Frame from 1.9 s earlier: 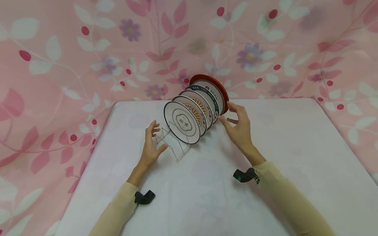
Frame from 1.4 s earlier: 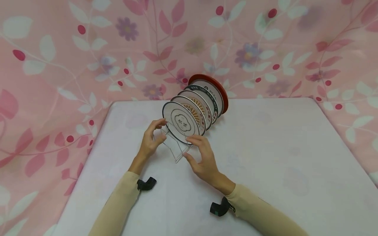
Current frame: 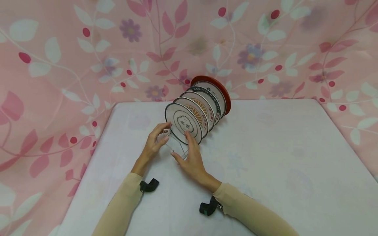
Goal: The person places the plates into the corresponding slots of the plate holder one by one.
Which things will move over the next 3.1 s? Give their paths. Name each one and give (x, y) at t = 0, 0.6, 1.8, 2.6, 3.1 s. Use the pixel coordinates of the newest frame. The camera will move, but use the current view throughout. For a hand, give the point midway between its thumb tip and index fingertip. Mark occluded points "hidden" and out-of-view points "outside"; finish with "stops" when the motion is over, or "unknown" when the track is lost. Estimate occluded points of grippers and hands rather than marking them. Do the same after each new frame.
red plate with gold lettering: (216, 83) (216, 83) (206, 81) (200, 84) (201, 84)
wire plate rack with white patterned plates: (190, 119) (189, 119) (193, 122) (206, 125) (207, 125)
left hand: (167, 130) (167, 130) (179, 143) (204, 156) (205, 157)
right hand: (178, 142) (176, 142) (193, 148) (220, 152) (221, 152)

